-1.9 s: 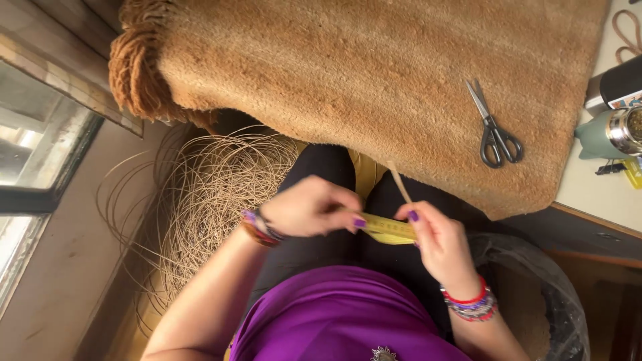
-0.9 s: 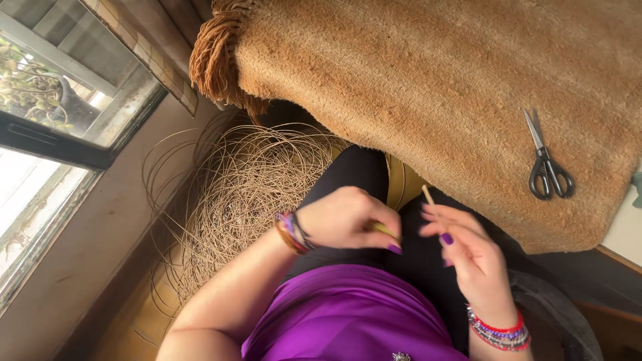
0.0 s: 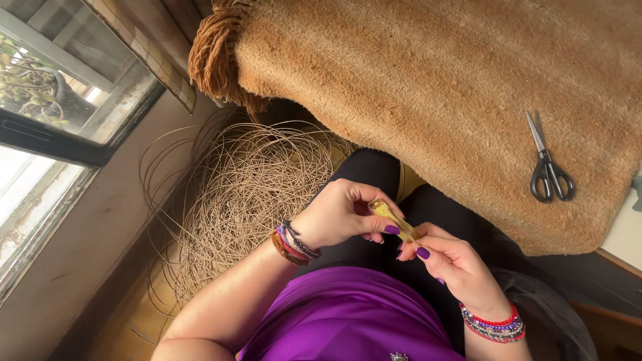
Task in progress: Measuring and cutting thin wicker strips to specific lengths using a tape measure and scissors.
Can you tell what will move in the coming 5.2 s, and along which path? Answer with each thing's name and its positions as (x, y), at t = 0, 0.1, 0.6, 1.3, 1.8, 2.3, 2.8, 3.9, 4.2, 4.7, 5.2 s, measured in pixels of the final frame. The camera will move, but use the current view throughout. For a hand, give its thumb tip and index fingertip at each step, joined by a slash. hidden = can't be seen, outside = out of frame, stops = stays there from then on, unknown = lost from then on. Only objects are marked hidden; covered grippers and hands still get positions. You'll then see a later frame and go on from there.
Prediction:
yellow tape measure: (393, 218) (395, 217) (406, 223) (400, 222) (436, 255) (414, 230) (421, 247) (440, 262) (445, 259) (432, 249) (427, 244)
thin wicker strips: (409, 236) (412, 235) (404, 217) (382, 230) (427, 252) (407, 226) (401, 259) (432, 265) (435, 257) (424, 246) (420, 240)
left hand: (396, 228)/(401, 219) (400, 222)/(406, 215) (387, 196)/(392, 196) (322, 156)/(311, 120) (417, 245)/(407, 243) (360, 207)/(356, 205) (380, 226)/(394, 208) (420, 261)/(429, 243) (420, 252)/(410, 255) (368, 226)/(361, 228) (346, 207)/(333, 213)
right hand: (419, 249)/(402, 259) (424, 247)/(402, 258) (427, 249)/(420, 224) (461, 276)/(450, 278) (445, 264)/(433, 259) (468, 256)/(455, 246) (464, 280)/(456, 280) (454, 275)/(448, 276) (454, 269)/(447, 265) (479, 272)/(472, 269) (488, 276)/(483, 274)

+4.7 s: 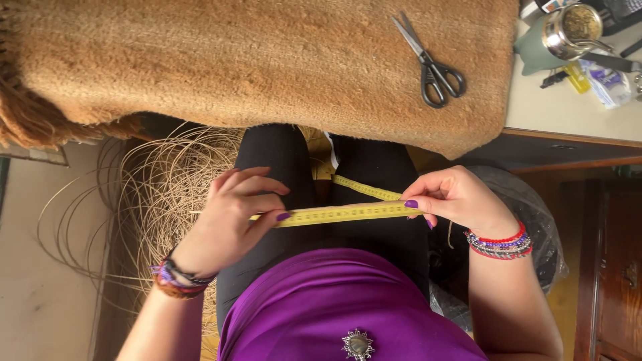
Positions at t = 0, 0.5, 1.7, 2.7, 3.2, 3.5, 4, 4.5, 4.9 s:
yellow tape measure: (346, 213) (341, 207) (299, 197) (237, 216) stops
thin wicker strips: (346, 206) (341, 201) (346, 192) (362, 170) (369, 182) (345, 166) (304, 165) (360, 193) (338, 175)
left hand: (280, 215)/(276, 219) (251, 206)/(243, 217) (287, 216)/(290, 208) (367, 176)/(359, 153) (372, 181)/(372, 170) (328, 145)/(326, 143) (147, 125)/(144, 121) (326, 207)/(342, 200) (289, 206)/(277, 152)
right hand: (408, 204)/(402, 204) (418, 202)/(414, 202) (395, 196)/(385, 194) (365, 182)/(347, 193) (366, 185)/(364, 207) (373, 183)/(362, 175) (432, 191)/(419, 188) (400, 194)/(386, 195) (424, 186)/(411, 185)

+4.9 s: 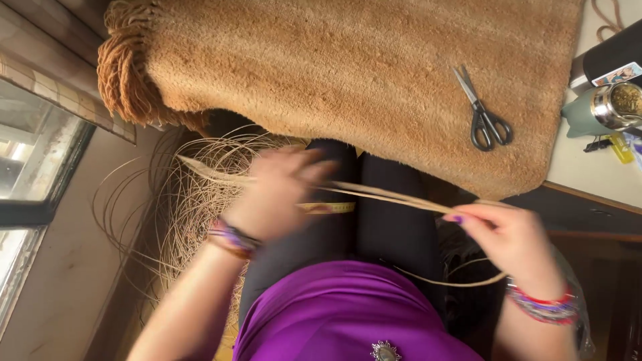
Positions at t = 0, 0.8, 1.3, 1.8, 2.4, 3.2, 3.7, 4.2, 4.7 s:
yellow tape measure: (326, 208) (326, 208) (326, 208) (322, 210) (318, 212) (361, 212) (380, 216) (387, 220) (380, 209)
thin wicker strips: (381, 195) (396, 212) (246, 191) (349, 201) (271, 159) (311, 152) (323, 176) (322, 178) (318, 182)
left hand: (335, 212)/(334, 162) (390, 232)/(394, 201) (380, 228)/(384, 192) (333, 203)/(334, 204) (289, 219)/(286, 203) (347, 227)/(357, 225) (369, 238)/(381, 235) (383, 243)/(391, 242) (391, 245)/(391, 238)
right hand: (462, 218)/(449, 216) (395, 219)/(390, 223) (382, 216)/(379, 219) (369, 201)/(360, 209) (352, 184)/(347, 185) (380, 191)/(370, 196) (394, 206)/(382, 205) (399, 212)/(384, 214) (397, 214)/(386, 216)

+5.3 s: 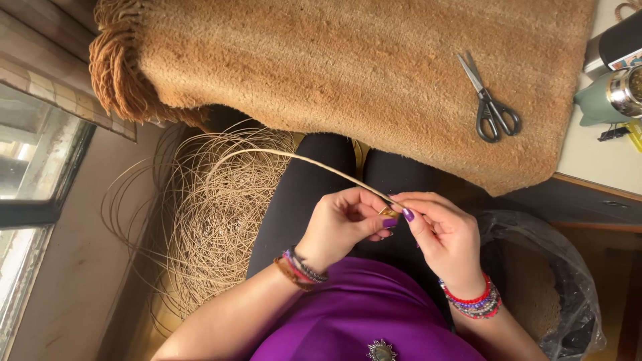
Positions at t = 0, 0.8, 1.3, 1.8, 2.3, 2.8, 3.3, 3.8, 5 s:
yellow tape measure: (388, 214) (386, 217) (377, 204) (410, 218) (402, 206) (400, 212) (393, 212) (385, 212) (290, 207)
thin wicker strips: (336, 171) (331, 173) (339, 179) (303, 186) (387, 202) (384, 210) (381, 209) (371, 209) (265, 209)
left hand: (393, 223)/(389, 212) (391, 206)/(387, 209) (315, 166)/(316, 171) (403, 215)/(399, 200) (363, 198)/(360, 198) (343, 199)/(338, 200) (322, 193)/(316, 196) (303, 189)/(297, 192) (364, 218)/(358, 221)
right hand: (405, 210)/(398, 206) (392, 209)/(387, 199) (431, 228)/(424, 228) (418, 226)/(412, 222) (437, 220)/(429, 216) (439, 227)/(432, 223) (448, 230)/(441, 229) (450, 235)/(445, 235) (376, 223)/(370, 223)

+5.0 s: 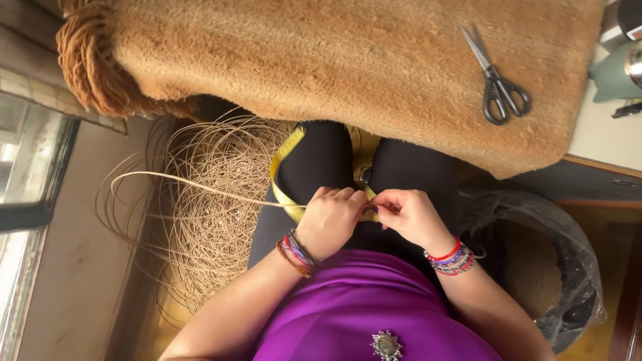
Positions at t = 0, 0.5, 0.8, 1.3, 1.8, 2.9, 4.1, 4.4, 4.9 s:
yellow tape measure: (286, 201) (321, 223) stops
thin wicker strips: (261, 202) (271, 210) (376, 161) (391, 126) (386, 173) (386, 169) (390, 166) (366, 154) (422, 211)
black-handled scissors: (495, 79) (495, 79) (495, 79) (491, 100) (399, 201) (438, 95) (445, 90) stops
left hand: (364, 206)/(358, 210) (350, 196)/(351, 197) (364, 165)/(367, 165) (375, 133)/(377, 136) (369, 180)/(376, 190) (364, 173)/(365, 189) (393, 157)/(390, 156) (281, 104)/(288, 103) (430, 230)/(434, 179)
right hand: (376, 211)/(370, 211) (390, 192)/(375, 180) (479, 132)/(475, 114) (496, 132)/(508, 107) (394, 244)/(382, 210) (451, 125)/(452, 99) (391, 176)/(384, 199) (439, 198)/(426, 202) (437, 216)/(434, 223)

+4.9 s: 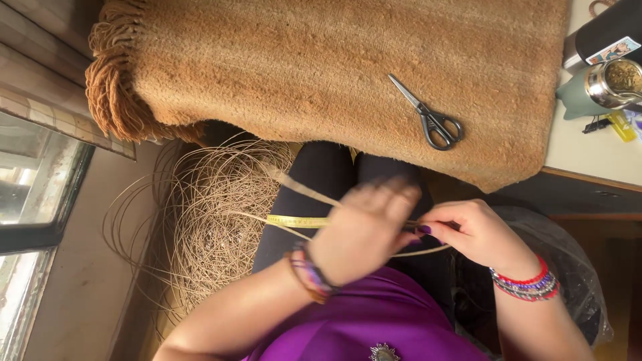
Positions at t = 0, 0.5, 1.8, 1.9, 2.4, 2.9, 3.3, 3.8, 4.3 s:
thin wicker strips: (411, 224) (387, 183) (412, 197) (406, 188) (411, 215) (393, 182) (417, 208) (408, 214) (370, 200)
left hand: (417, 239)/(417, 191) (295, 177)/(294, 173) (341, 208)/(346, 202) (294, 197)/(313, 182) (403, 226)/(398, 219) (299, 180)/(302, 178) (374, 218)/(377, 217) (405, 237)/(410, 191) (329, 224)/(330, 170)
right hand: (425, 228)/(424, 234) (509, 219)/(492, 222) (487, 213)/(474, 214) (519, 214)/(503, 219) (422, 215)/(417, 218) (505, 213)/(497, 216) (468, 216)/(456, 219) (415, 217)/(408, 220) (451, 214)/(444, 216)

